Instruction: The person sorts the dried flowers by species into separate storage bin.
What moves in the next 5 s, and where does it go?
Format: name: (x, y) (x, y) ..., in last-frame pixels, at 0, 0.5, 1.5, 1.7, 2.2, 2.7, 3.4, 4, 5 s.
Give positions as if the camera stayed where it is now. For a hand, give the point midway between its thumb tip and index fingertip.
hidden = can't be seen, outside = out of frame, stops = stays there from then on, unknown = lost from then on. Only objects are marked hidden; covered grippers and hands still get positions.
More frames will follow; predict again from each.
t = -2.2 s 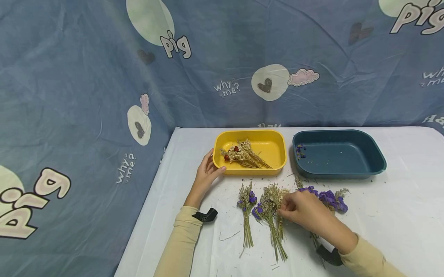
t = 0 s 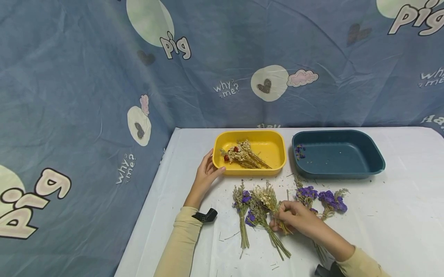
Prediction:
cream dried flower bunch: (273, 206) (273, 205) (276, 195) (276, 194) (276, 185) (276, 170) (272, 151) (261, 148) (258, 150)
right hand: (272, 216) (271, 218) (274, 206) (274, 204) (275, 194) (276, 179) (269, 158) (262, 153) (259, 157)

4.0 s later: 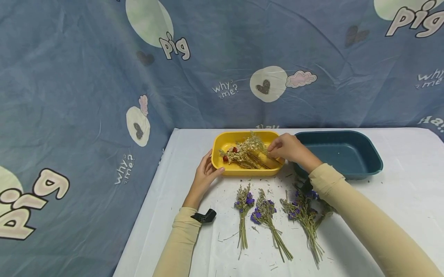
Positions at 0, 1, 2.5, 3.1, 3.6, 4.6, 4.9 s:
left hand: (212, 158) (212, 158) (212, 158) (207, 157) (212, 172) (239, 217) (237, 216)
right hand: (261, 154) (258, 157) (257, 146) (297, 138) (353, 143) (364, 162) (363, 161)

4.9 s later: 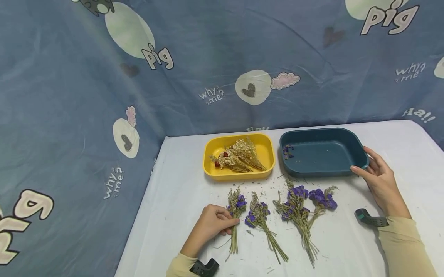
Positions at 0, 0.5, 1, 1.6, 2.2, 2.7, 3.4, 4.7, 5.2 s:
purple dried flower bunch: (235, 216) (234, 214) (233, 211) (232, 210) (232, 211) (231, 211) (231, 208) (247, 197) (258, 198)
left hand: (231, 221) (230, 218) (229, 215) (228, 210) (223, 208) (225, 210) (224, 210) (239, 199) (250, 200)

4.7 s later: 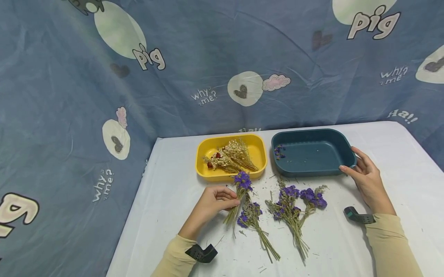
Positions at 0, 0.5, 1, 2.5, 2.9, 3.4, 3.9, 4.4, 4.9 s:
purple dried flower bunch: (239, 198) (250, 198) (262, 191) (292, 152) (298, 151) (302, 156) stops
left hand: (232, 200) (242, 201) (254, 194) (285, 154) (292, 151) (295, 156) (291, 158) (291, 157) (289, 151)

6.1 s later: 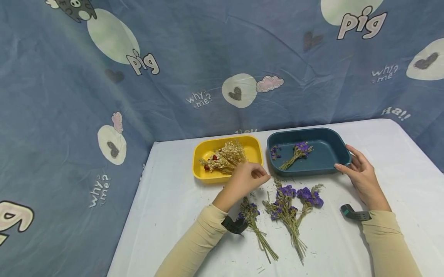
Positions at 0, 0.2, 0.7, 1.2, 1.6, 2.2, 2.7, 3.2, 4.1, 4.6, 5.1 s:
purple dried flower bunch: (253, 226) (253, 226) (253, 226) (255, 226) (256, 225) (249, 215) (248, 210) (247, 206) (256, 201) stops
left hand: (262, 178) (259, 190) (256, 222) (253, 232) (250, 233) (239, 221) (240, 214) (237, 211) (248, 205) (247, 203) (247, 201)

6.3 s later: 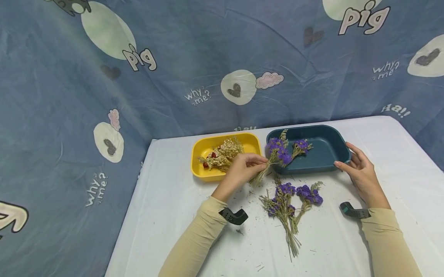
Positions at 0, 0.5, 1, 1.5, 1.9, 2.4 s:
purple dried flower bunch: (271, 162) (285, 153) (301, 150) (307, 149) (306, 154) (306, 156)
left hand: (261, 164) (274, 154) (290, 151) (297, 151) (292, 155) (290, 157)

